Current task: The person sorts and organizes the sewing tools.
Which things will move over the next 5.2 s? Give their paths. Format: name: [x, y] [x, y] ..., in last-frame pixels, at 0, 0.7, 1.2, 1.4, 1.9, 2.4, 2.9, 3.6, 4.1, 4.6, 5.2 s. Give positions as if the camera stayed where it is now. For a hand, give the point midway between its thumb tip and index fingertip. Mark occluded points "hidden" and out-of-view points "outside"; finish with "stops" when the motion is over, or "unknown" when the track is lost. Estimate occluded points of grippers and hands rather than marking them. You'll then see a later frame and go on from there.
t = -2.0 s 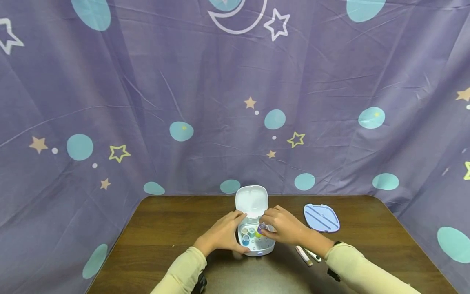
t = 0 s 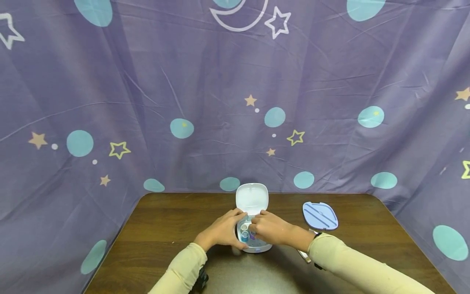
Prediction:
right hand: [249, 236] [246, 237] [246, 237] [246, 237] [246, 237] [245, 237] [246, 229] [267, 211] [274, 216] [274, 218] [275, 222]

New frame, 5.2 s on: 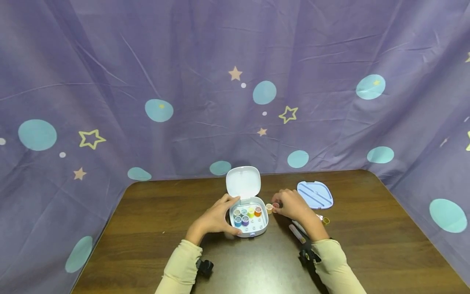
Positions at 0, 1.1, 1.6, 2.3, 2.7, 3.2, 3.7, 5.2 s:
pink thread spool: [275, 207] [275, 200] [274, 195] [265, 189] [261, 190] [257, 199] [256, 205] [254, 215]
right hand: [269, 208] [271, 201] [269, 195] [260, 188] [254, 190] [251, 200] [249, 205] [249, 218]

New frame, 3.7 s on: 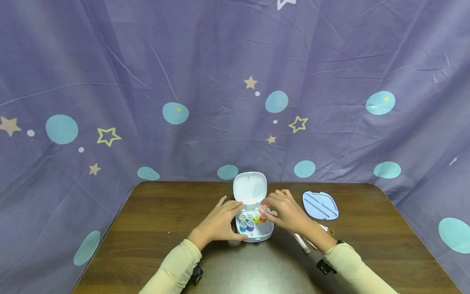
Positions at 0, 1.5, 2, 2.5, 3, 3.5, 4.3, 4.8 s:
pink thread spool: [263, 210] [261, 220] [261, 221] [260, 222] [259, 224] stops
right hand: [256, 210] [255, 222] [256, 224] [255, 225] [254, 226] [252, 225] [251, 222] [265, 207]

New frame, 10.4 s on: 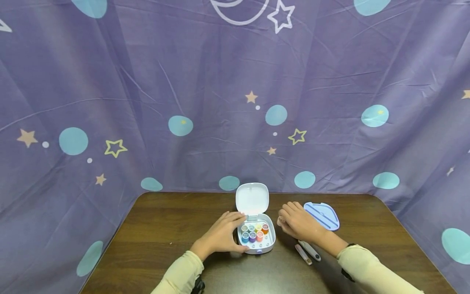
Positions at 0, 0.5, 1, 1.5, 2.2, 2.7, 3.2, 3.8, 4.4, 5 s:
peach thread spool: [280, 221] [275, 220] [269, 226] [268, 229] [268, 231] [267, 233] stops
right hand: [277, 220] [269, 221] [263, 225] [261, 228] [261, 231] stops

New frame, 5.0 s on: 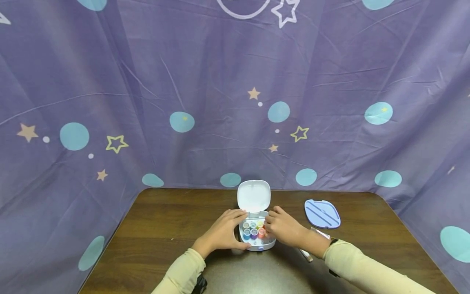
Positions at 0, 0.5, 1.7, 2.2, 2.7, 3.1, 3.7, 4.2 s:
right hand: [262, 232] [263, 233] [262, 232] [259, 232] [267, 215] [300, 203] [317, 210] [315, 211]

